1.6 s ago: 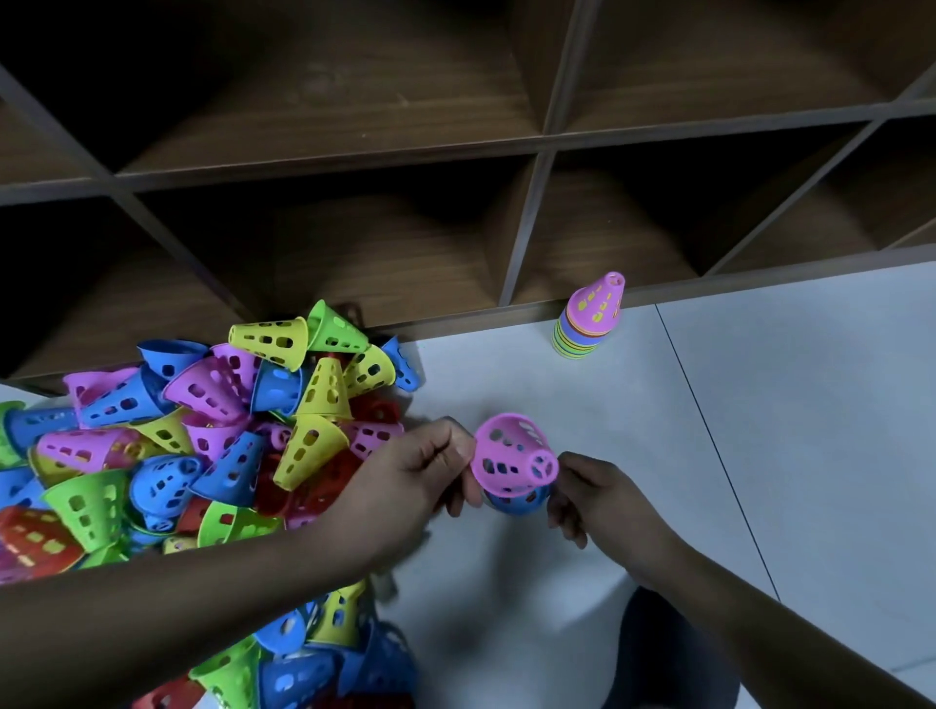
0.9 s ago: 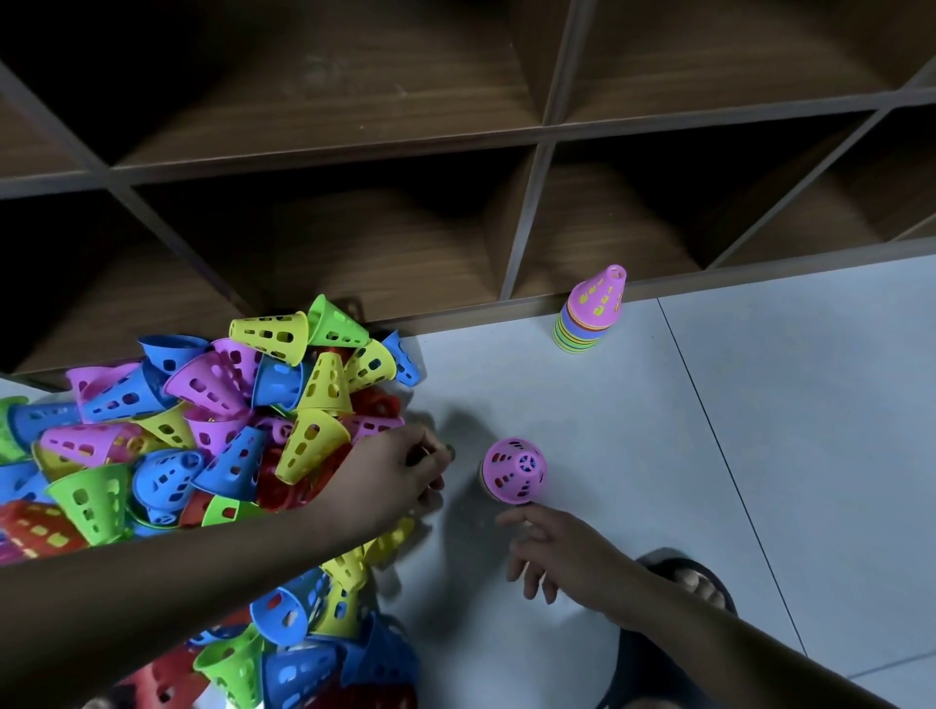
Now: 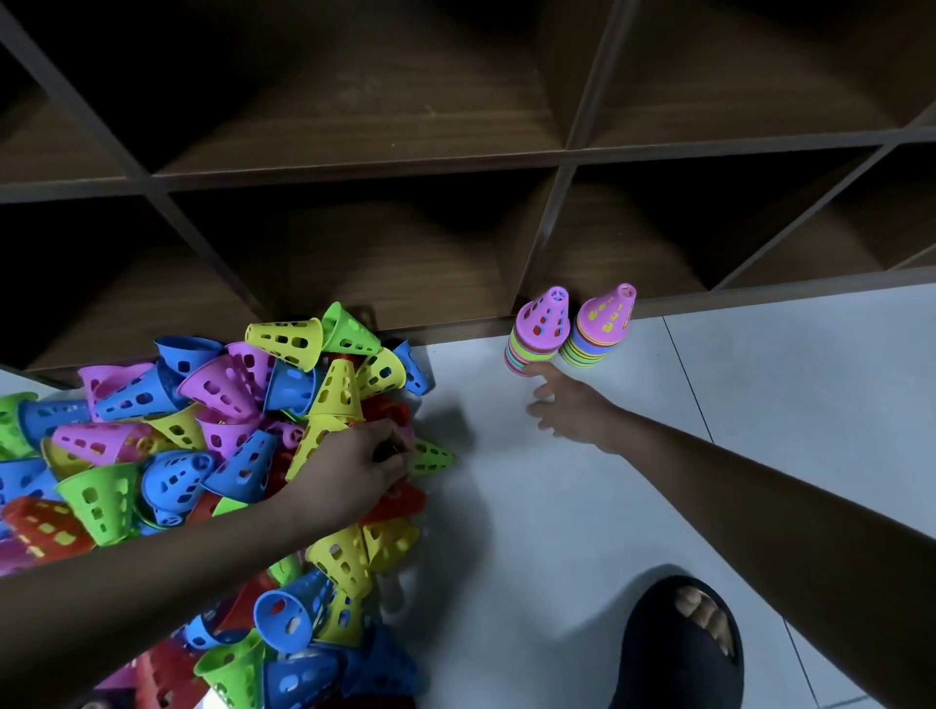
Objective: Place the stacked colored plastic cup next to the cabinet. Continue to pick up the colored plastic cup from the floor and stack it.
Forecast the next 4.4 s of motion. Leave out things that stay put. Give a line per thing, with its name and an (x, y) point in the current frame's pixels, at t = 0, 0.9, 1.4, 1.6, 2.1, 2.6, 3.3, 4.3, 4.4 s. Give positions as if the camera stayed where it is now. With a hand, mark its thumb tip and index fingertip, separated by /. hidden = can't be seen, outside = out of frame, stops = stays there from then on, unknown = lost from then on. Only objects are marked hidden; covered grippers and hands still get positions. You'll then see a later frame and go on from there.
blue plastic cone: (385, 665) (385, 665) (385, 665) (385, 665) (406, 662) (428, 589) (370, 627) hidden hidden
blue plastic cone: (292, 613) (292, 613) (292, 613) (292, 613) (290, 614) (285, 613) (342, 637) (381, 619) (381, 619)
left hand: (407, 451)/(409, 459) (299, 531)/(292, 521) (241, 629)/(236, 602) (241, 640)/(248, 601) (257, 627)/(247, 599) (250, 603)/(246, 596) (298, 645)/(293, 639) outside/(290, 660) outside/(289, 665)
right hand: (534, 409)/(522, 378) (491, 592)/(480, 578) (397, 579)/(383, 554) (364, 694)/(341, 662) (399, 649)/(402, 650) (457, 579)/(456, 608) (370, 601)/(369, 610) outside outside

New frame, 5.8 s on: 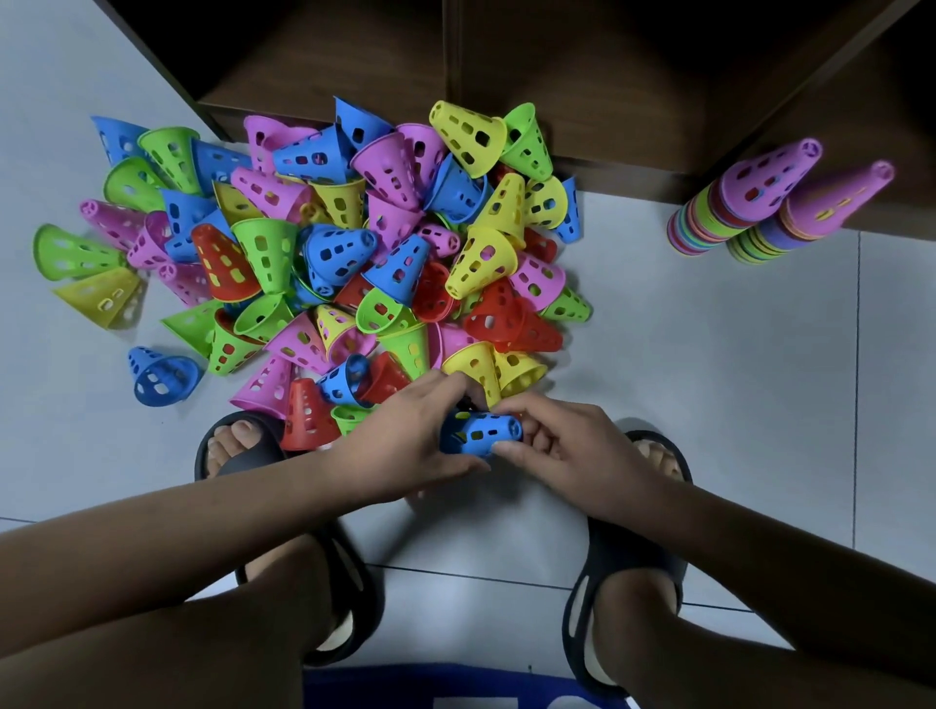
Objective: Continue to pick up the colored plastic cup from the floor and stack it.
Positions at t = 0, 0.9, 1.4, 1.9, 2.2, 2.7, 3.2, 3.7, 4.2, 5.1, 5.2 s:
blue plastic cone: (480, 433) (520, 433) (520, 433) (520, 433) (520, 433) hidden hidden hidden hidden hidden hidden
yellow cone with blue cone inside: hidden (449, 400) (449, 424) (485, 396) (509, 408) (517, 425) hidden hidden hidden hidden hidden
yellow plastic cone: (519, 371) (528, 371) (538, 374) (557, 380) (591, 394) (565, 430) (523, 424) stops
red plastic cone: (540, 333) (540, 333) (540, 333) (540, 333) (540, 333) (540, 333) (540, 333) (532, 341) (559, 360) (529, 436) (527, 434)
red plastic cone: (417, 509) (417, 509) (417, 509) (417, 509) (417, 509) (417, 509) (417, 509) (417, 509) (410, 520) (451, 452) (466, 443)
left hand: (489, 462)/(479, 406) (433, 421)/(449, 415) (434, 413)/(437, 412) (449, 367)/(449, 354) (472, 380)/(484, 387) (500, 397)/(507, 397) (458, 434)/(465, 414) (444, 496)/(453, 439) (414, 528)/(439, 457) (466, 440)/(464, 413) (483, 427)/(472, 399)
right hand: (501, 446)/(496, 413) (539, 381)/(533, 364) (562, 375)/(566, 376) (598, 389)/(590, 381) (605, 406)/(596, 392) (589, 421)/(582, 415) (576, 414)/(570, 406) (550, 357)/(534, 333) (569, 374)/(572, 367) (560, 423)/(564, 442) (560, 426)/(562, 445)

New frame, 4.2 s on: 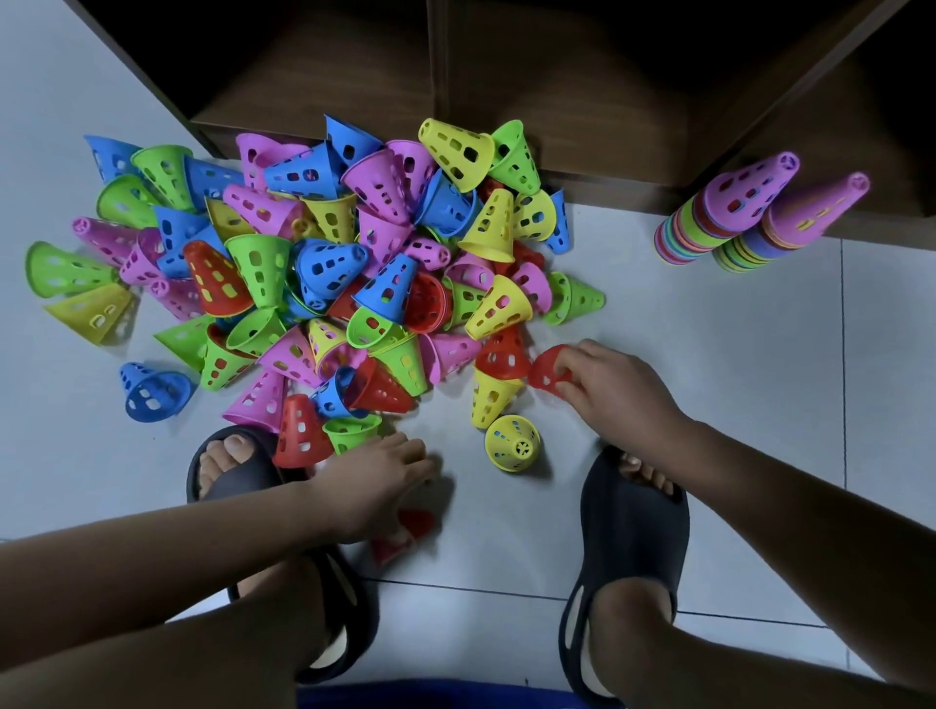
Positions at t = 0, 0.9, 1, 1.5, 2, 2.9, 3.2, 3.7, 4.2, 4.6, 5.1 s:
red plastic cone: (551, 370) (523, 446) (521, 444) (533, 446) hidden hidden hidden hidden hidden hidden hidden
red plastic cone: (402, 534) (443, 464) (457, 455) (511, 438) (508, 422) (500, 421) (500, 421) (500, 421) hidden hidden hidden
red plastic cone: (503, 354) (503, 354) (503, 354) (503, 354) (503, 354) (478, 342) (485, 341) (493, 341) (476, 392) (510, 396) (515, 420)
red plastic cone: (301, 433) (301, 433) (301, 433) (301, 433) (301, 433) (304, 433) (295, 425) (301, 399) (403, 389) (461, 398) (496, 422)
left hand: (408, 540)/(433, 469) (459, 451)/(456, 424) (475, 438)/(463, 411) (518, 430)/(502, 413) (497, 428)/(494, 408) (333, 406)/(310, 383) (319, 417)/(308, 394) (324, 377)/(303, 356) (409, 364)/(389, 345) (448, 381)/(430, 357) (498, 428)/(487, 409)
right hand: (560, 384)/(563, 377) (551, 433)/(556, 452) (552, 435)/(554, 454) (529, 463)/(535, 460) (542, 452)/(537, 447) (521, 360)/(543, 362) (541, 357)/(559, 364) (568, 362)/(569, 340) (534, 425)/(534, 409) (535, 413)/(534, 430) (536, 423)/(539, 435)

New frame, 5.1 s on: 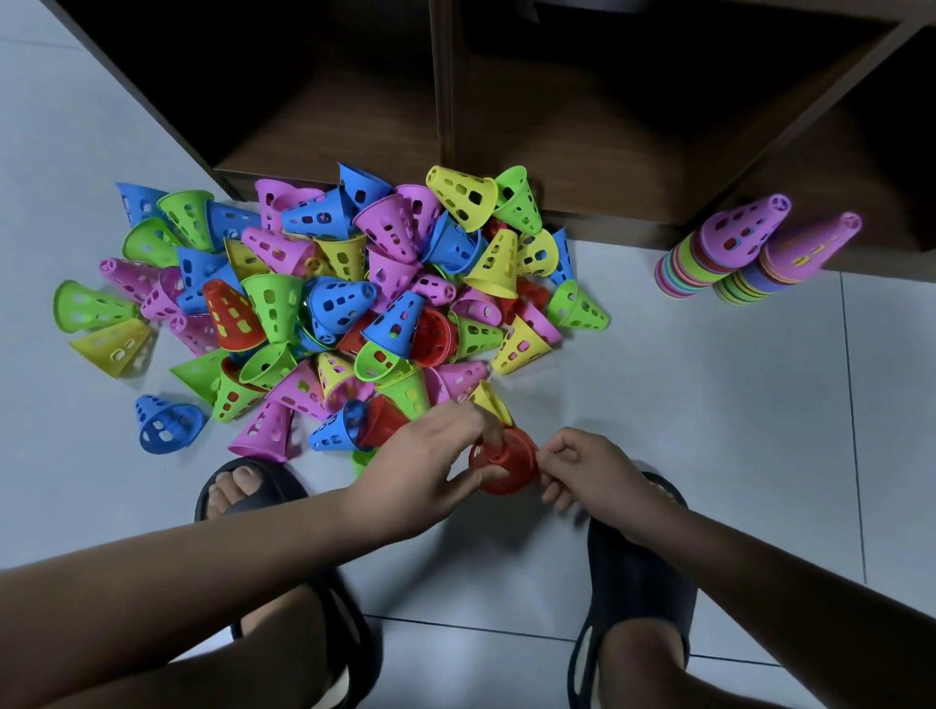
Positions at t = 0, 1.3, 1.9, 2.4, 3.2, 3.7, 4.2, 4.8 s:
green plastic cone: (576, 307) (588, 351) (534, 442) hidden hidden hidden hidden hidden
green plastic cone: (363, 462) (399, 481) (480, 417) (512, 461) stops
pink plastic cone: (540, 323) (540, 323) (540, 323) (540, 323) (544, 317) (565, 300) (584, 302) (567, 381)
red plastic cone: (383, 421) (383, 421) (383, 421) (383, 421) (383, 421) (388, 423) (393, 423) (481, 431)
left hand: (502, 463)/(492, 444) (406, 459)/(395, 460) (434, 404)/(438, 417) (468, 440)/(471, 454) (379, 454)/(388, 435) (376, 431)/(390, 415) (388, 424)/(386, 397) (453, 401)/(439, 389)
right hand: (541, 456)/(544, 468) (593, 363)/(599, 358) (567, 433)/(568, 453) (545, 448)/(546, 467) (551, 322)/(563, 321) (563, 315)/(569, 283) (601, 320)/(613, 324) (611, 397)/(621, 413)

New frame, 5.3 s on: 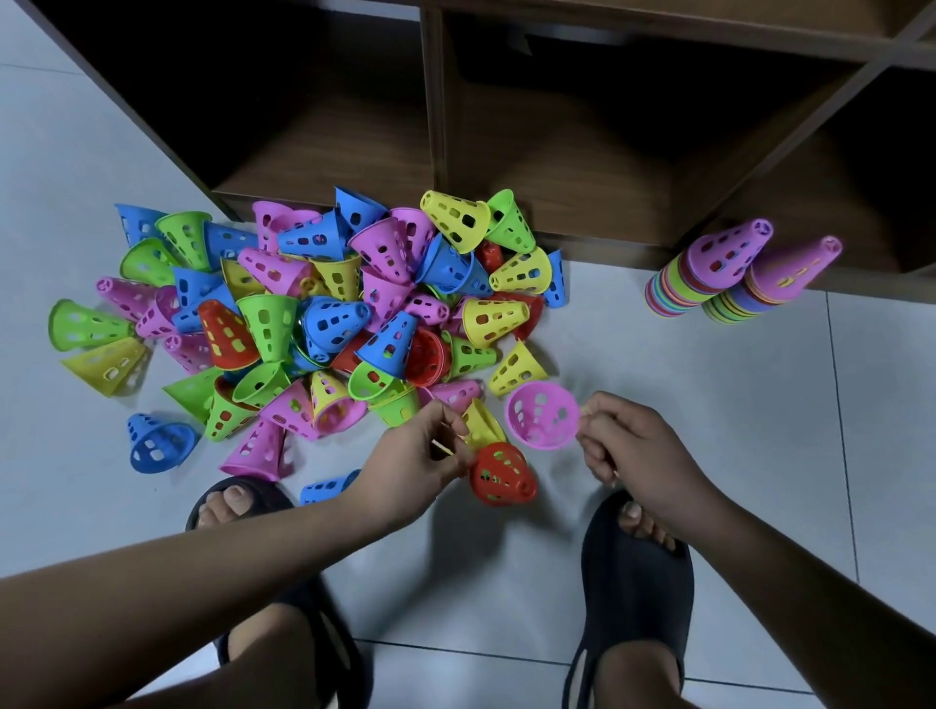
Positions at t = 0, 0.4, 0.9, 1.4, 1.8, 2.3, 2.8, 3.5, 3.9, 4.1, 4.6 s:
pink plastic cone: (543, 415) (492, 429) (457, 449) (488, 469) (501, 482) (493, 469) (485, 456) hidden hidden hidden hidden
yellow plastic cone: (516, 370) (516, 370) (513, 369) (526, 378) (524, 436) (496, 481) (490, 484) stops
blue plastic cone: (331, 488) (331, 488) (331, 488) (331, 488) (331, 488) (336, 488) (339, 488) (361, 445) (388, 459) (406, 440) (485, 460)
yellow plastic cone: (481, 424) (481, 424) (481, 424) (481, 424) (481, 424) (481, 424) (481, 424) (450, 435) (457, 430) (490, 402) (521, 413)
left hand: (469, 455)/(460, 437) (498, 467)/(481, 396) (476, 475)/(456, 415) (489, 493)/(485, 442) (491, 501)/(493, 450) (411, 514)/(423, 482) (333, 520)/(354, 496) (379, 471)/(379, 464) (394, 460)/(396, 454) (399, 440)/(406, 435) (456, 447)/(470, 462)
right hand: (585, 423)/(601, 441) (530, 439)/(541, 451) (534, 384)/(524, 370) (559, 381)/(561, 378) (559, 430)/(543, 422) (542, 449)/(538, 452) (509, 450)/(506, 435) (486, 432)/(471, 428) (490, 429)/(480, 430) (524, 397)/(527, 383) (555, 415)/(538, 399)

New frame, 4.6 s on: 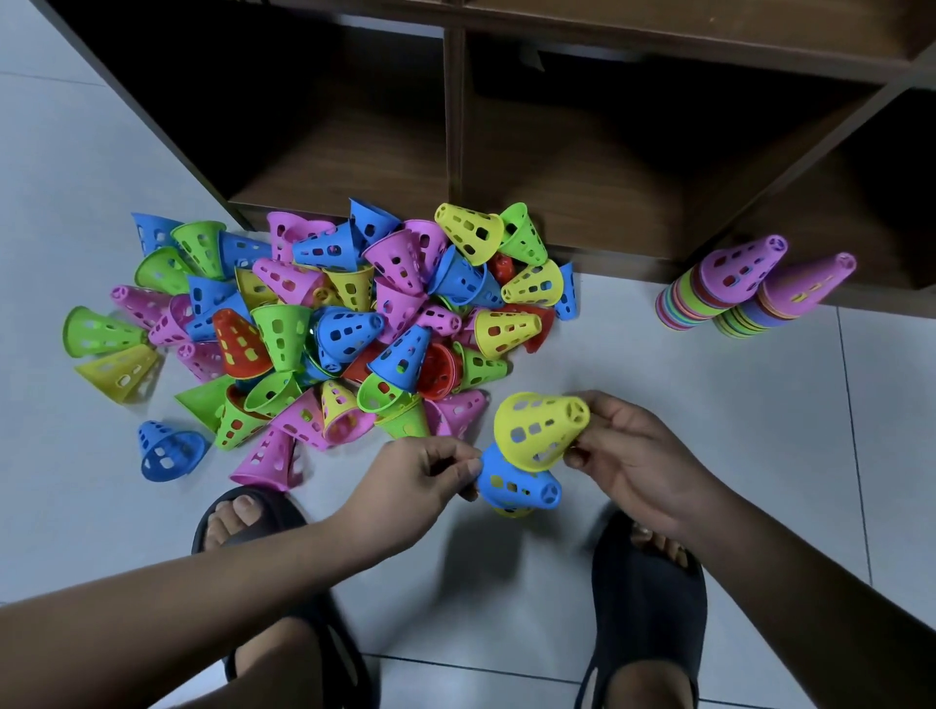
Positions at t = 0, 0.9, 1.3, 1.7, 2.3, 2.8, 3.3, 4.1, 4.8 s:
blue plastic cone: (516, 481) (498, 474) hidden hidden hidden hidden hidden hidden hidden
yellow plastic cone: (538, 428) (520, 491) (510, 488) (510, 488) (510, 488) hidden hidden hidden hidden
green plastic cone: (404, 418) (404, 418) (404, 418) (413, 442) (438, 450) (501, 484) (500, 479) hidden hidden
pink plastic cone: (456, 412) (456, 412) (456, 412) (453, 422) (499, 386) (546, 411) (528, 500) (513, 487) (513, 487)
green plastic cone: (380, 393) (380, 393) (380, 393) (380, 393) (380, 393) (380, 393) (380, 393) (375, 452) (365, 455)
green plastic cone: (481, 367) (481, 367) (481, 367) (481, 367) (481, 367) (481, 367) (481, 367) (481, 367) (487, 400)
left hand: (469, 460)/(483, 475) (475, 483)/(472, 486) (399, 439)/(394, 415) (393, 439)/(392, 437) (411, 437)/(413, 444) (463, 460)/(472, 481) (479, 481)/(483, 494) (394, 458)/(392, 441) (385, 488)/(367, 434)
right hand: (569, 429)/(553, 412) (552, 477)/(543, 472) (512, 428)/(489, 425) (501, 443)/(459, 430) (520, 396)/(530, 395) (585, 416)/(580, 429) (562, 477)/(572, 503) (520, 433)/(531, 433) (479, 395)/(509, 400)

